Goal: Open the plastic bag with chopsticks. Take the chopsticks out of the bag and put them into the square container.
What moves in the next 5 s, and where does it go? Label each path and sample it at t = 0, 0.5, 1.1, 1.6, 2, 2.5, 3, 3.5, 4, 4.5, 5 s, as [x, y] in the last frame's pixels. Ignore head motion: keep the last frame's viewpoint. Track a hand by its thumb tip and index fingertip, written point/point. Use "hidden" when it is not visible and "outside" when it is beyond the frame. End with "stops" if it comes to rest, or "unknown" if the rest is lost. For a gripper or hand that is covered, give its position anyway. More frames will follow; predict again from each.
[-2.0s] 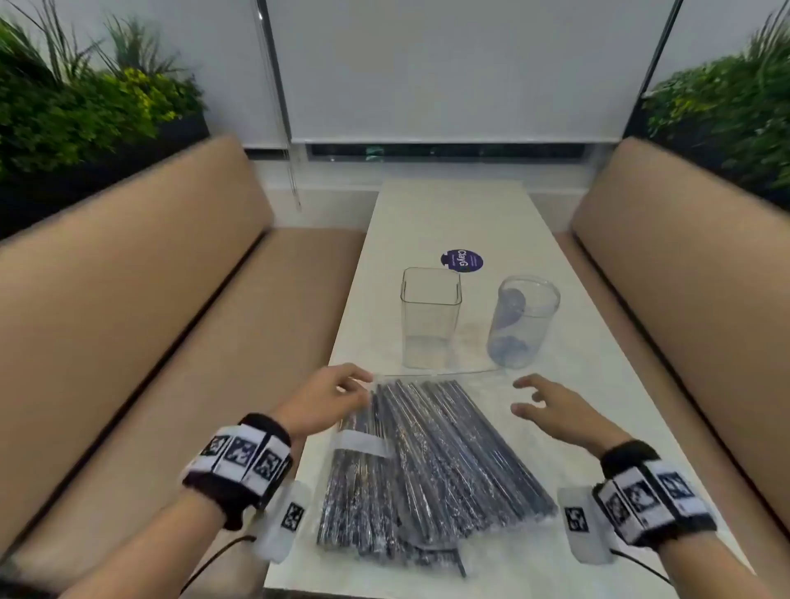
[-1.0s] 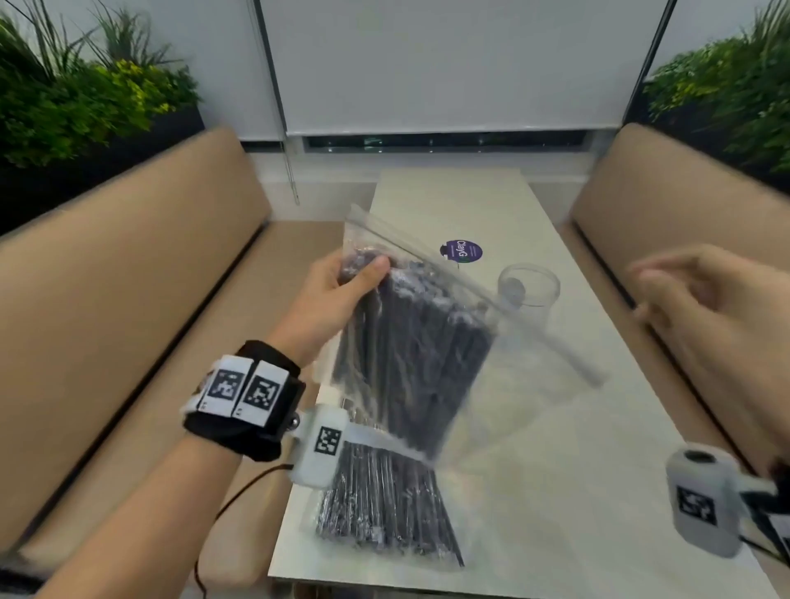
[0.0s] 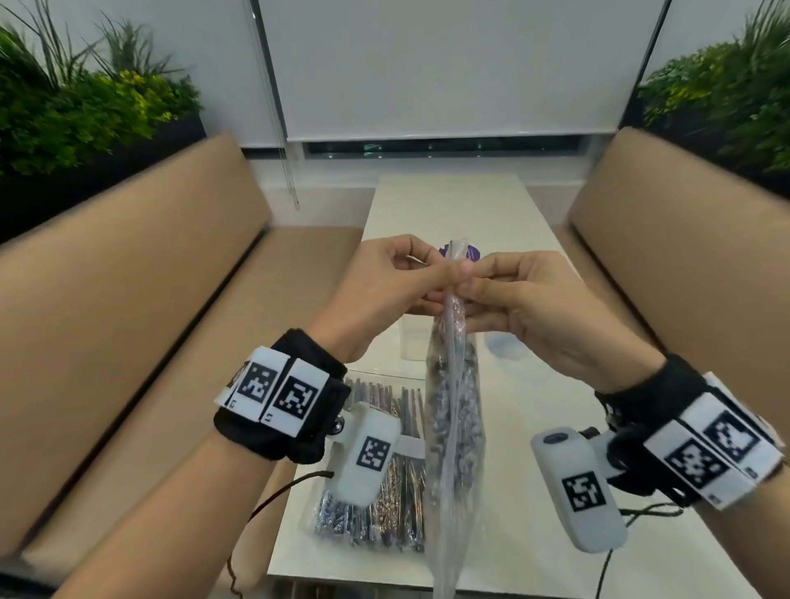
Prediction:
clear zip bag of thick dark chopsticks: [454, 408] [460, 411] [478, 382] [477, 406] [480, 427] [514, 417] [530, 397] [488, 391] [491, 403] [502, 393] [449, 351]
bunch of thick dark wrapped chopsticks: hidden hidden hidden hidden hidden hidden hidden hidden hidden [539, 336] [540, 196]
left hand: [465, 268]/[448, 272] [429, 290]/[437, 284] [358, 345]/[425, 308] [406, 400]/[440, 324] [462, 379]/[445, 322] [466, 424]/[463, 345] [527, 413]/[498, 366] [486, 420]/[450, 344] [501, 391]/[458, 316] [505, 377]/[449, 324] [459, 311]/[411, 264]
right hand: [456, 288]/[449, 288] [482, 297]/[490, 301] [561, 318]/[546, 310] [575, 382]/[552, 375] [532, 390]/[515, 386] [550, 382]/[532, 393] [565, 348]/[554, 336] [511, 386]/[502, 350] [522, 355]/[495, 323] [509, 334]/[506, 331] [520, 154]/[514, 159]

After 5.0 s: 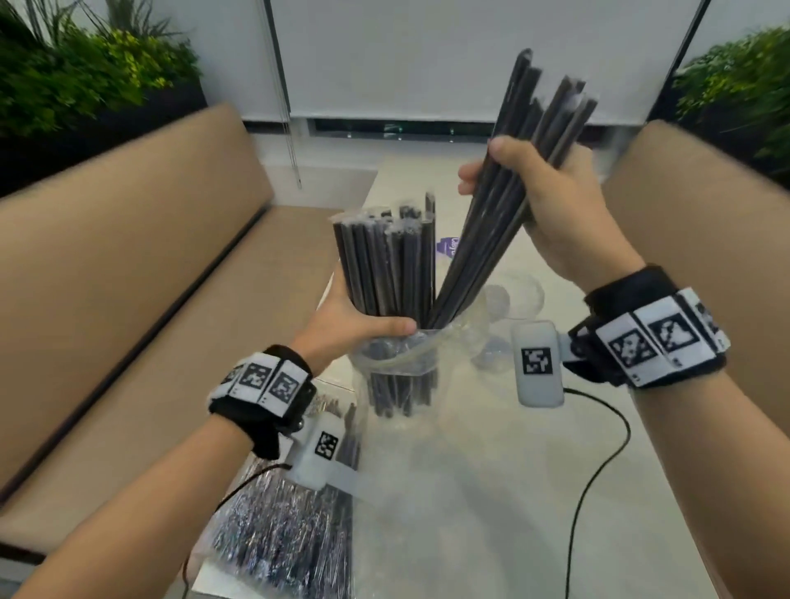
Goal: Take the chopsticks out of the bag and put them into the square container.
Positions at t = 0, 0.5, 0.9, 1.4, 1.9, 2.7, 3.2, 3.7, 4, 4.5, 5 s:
clear zip bag of thick dark chopsticks: [405, 371] [303, 389] [289, 385] [345, 399] [376, 420] [347, 397] [330, 402] [315, 412] [317, 411] [340, 410] [347, 410]
bunch of thick dark wrapped chopsticks: [506, 204] [428, 170] [402, 288] [364, 265] stops
bunch of thick dark wrapped chopsticks: hidden hidden hidden hidden [384, 320] [269, 230] [253, 124] [353, 248] [347, 257] stops
left hand: [418, 327]/[379, 266] [306, 344]/[294, 297] [288, 347]/[280, 302] [350, 362]/[329, 308] [384, 377]/[353, 323] [349, 348]/[324, 301] [332, 358]/[303, 305] [311, 372]/[288, 325] [315, 367]/[288, 318] [349, 373]/[321, 315] [359, 363]/[329, 304]
right hand: [496, 147]/[488, 154] [421, 136]/[430, 142] [414, 239]/[432, 227] [339, 283]/[365, 246] [386, 298]/[388, 295] [381, 198]/[369, 199] [410, 79]/[422, 78] [404, 217]/[426, 204] [430, 198]/[439, 170] [320, 327]/[330, 306] [338, 320]/[344, 295]

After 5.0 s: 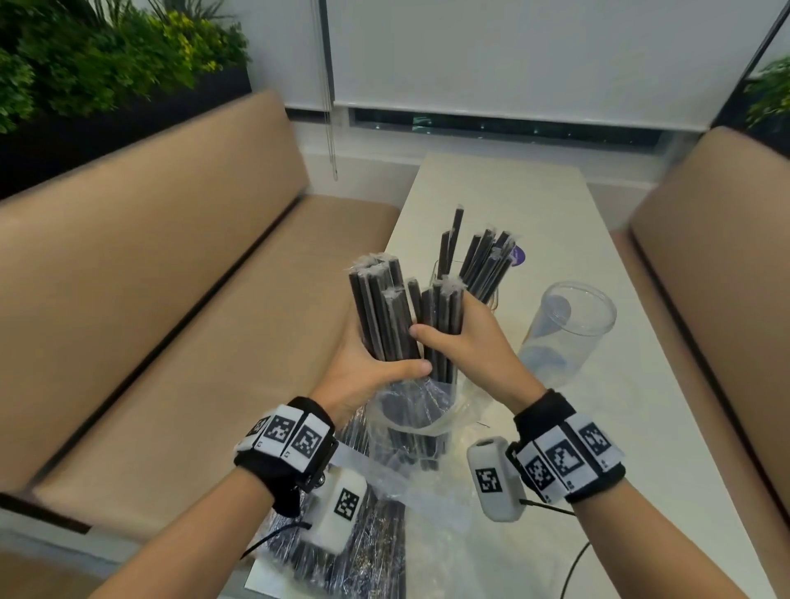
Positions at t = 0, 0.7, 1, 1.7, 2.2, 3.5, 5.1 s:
clear zip bag of thick dark chopsticks: [417, 420] [425, 416] [405, 413] [365, 424] [369, 422] [386, 404] [557, 463]
bunch of thick dark wrapped chopsticks: [442, 340] [445, 332] [482, 259] [483, 258] [467, 283] [458, 295] [453, 296]
bunch of thick dark wrapped chopsticks: [385, 340] [383, 332] [378, 348] [332, 384] [336, 384] [359, 373] [598, 142]
left hand: [434, 373]/[398, 307] [432, 367]/[401, 303] [418, 366]/[381, 309] [368, 395]/[334, 335] [371, 399]/[335, 338] [395, 384]/[357, 319] [483, 397]/[445, 376]
right hand: [412, 326]/[417, 300] [416, 307]/[418, 303] [469, 209]/[465, 207] [487, 209]/[526, 166] [483, 246]/[533, 191] [430, 237]/[456, 241] [636, 60]/[641, 64]

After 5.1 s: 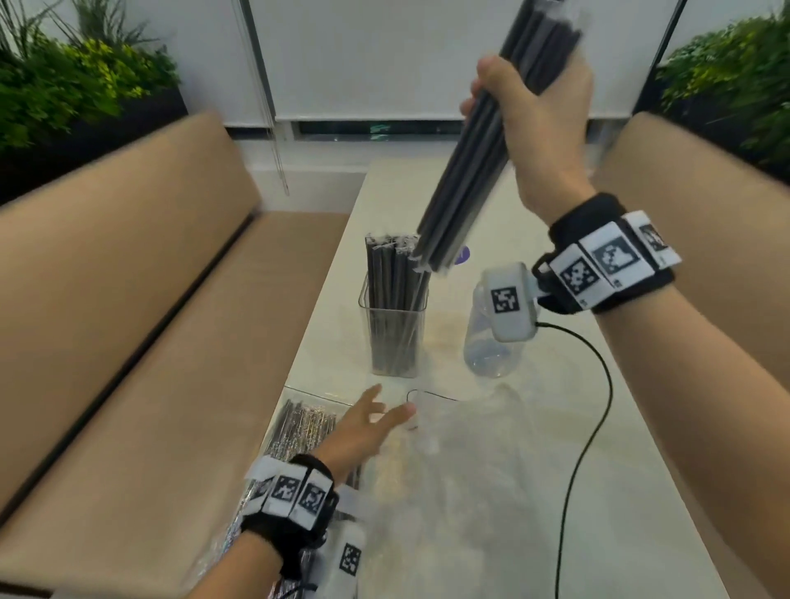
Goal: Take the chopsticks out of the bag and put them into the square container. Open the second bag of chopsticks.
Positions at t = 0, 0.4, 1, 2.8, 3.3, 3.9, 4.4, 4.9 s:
clear zip bag of thick dark chopsticks: [463, 482] [463, 482] [463, 482] [463, 482] [463, 482] [606, 492] [569, 503] [569, 503]
zip bag of thin chopsticks with white stripe: [302, 463] [302, 463] [302, 463] [302, 463] [302, 463] [384, 530] [518, 457] [536, 551]
bunch of thick dark wrapped chopsticks: [494, 142] hidden hidden hidden [409, 292] stops

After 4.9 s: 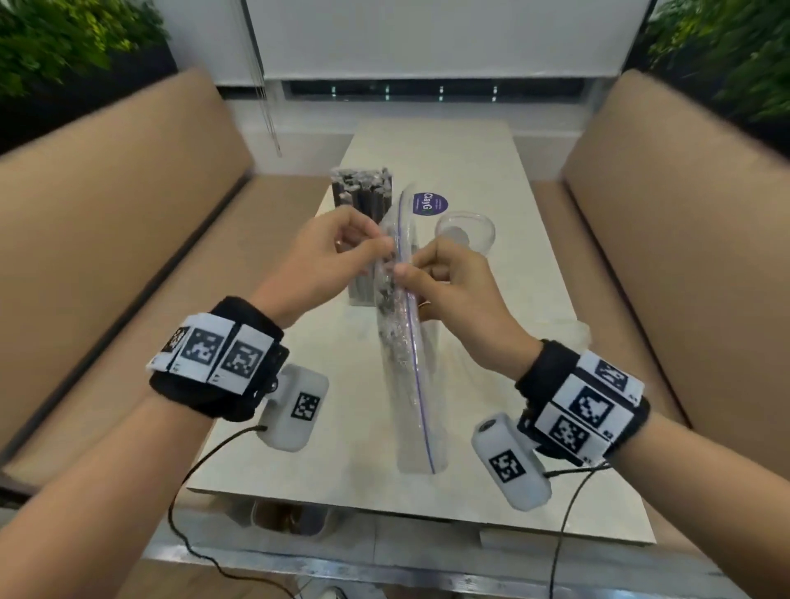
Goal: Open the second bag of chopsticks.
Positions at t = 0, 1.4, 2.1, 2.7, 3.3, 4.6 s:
zip bag of thin chopsticks with white stripe: [407, 333] [353, 349] [365, 343] [381, 342] [356, 308] [321, 371]
left hand: [390, 244]/[383, 238] [364, 227]/[362, 246] [335, 223]/[329, 249] [349, 249]/[353, 240] [250, 296]/[313, 222] [288, 402]/[289, 337]
right hand: [398, 268]/[411, 277] [360, 253]/[351, 263] [339, 236]/[350, 264] [355, 218]/[378, 227] [437, 261]/[427, 258] [369, 360]/[340, 346]

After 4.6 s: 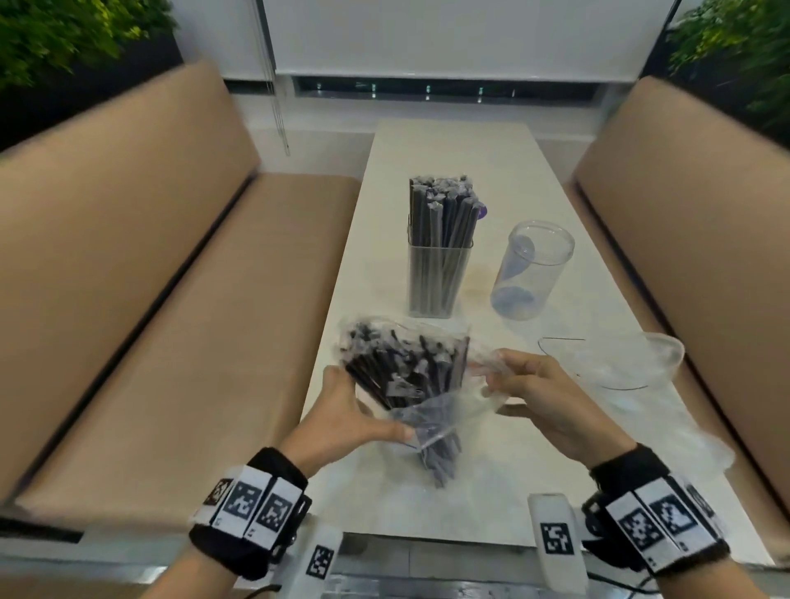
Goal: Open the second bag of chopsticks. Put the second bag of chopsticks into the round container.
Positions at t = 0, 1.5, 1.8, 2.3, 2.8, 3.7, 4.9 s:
zip bag of thin chopsticks with white stripe: [417, 395] [486, 341] [490, 329] [491, 324] [486, 322] [484, 344] [503, 335]
bunch of thin black wrapped chopsticks: hidden [540, 267] [586, 224] [632, 194] [713, 112] [677, 201] [677, 201]
left hand: [422, 438]/[388, 360] [502, 325]/[454, 289] [502, 318]/[460, 275] [520, 303]/[461, 269] [496, 321]/[466, 283] [491, 340]/[459, 299] [503, 328]/[479, 290]
right hand: [485, 385]/[462, 373] [513, 270]/[510, 248] [560, 195]/[548, 187] [571, 169]/[576, 168] [650, 70]/[650, 58] [562, 180]/[585, 181] [532, 233]/[518, 256]

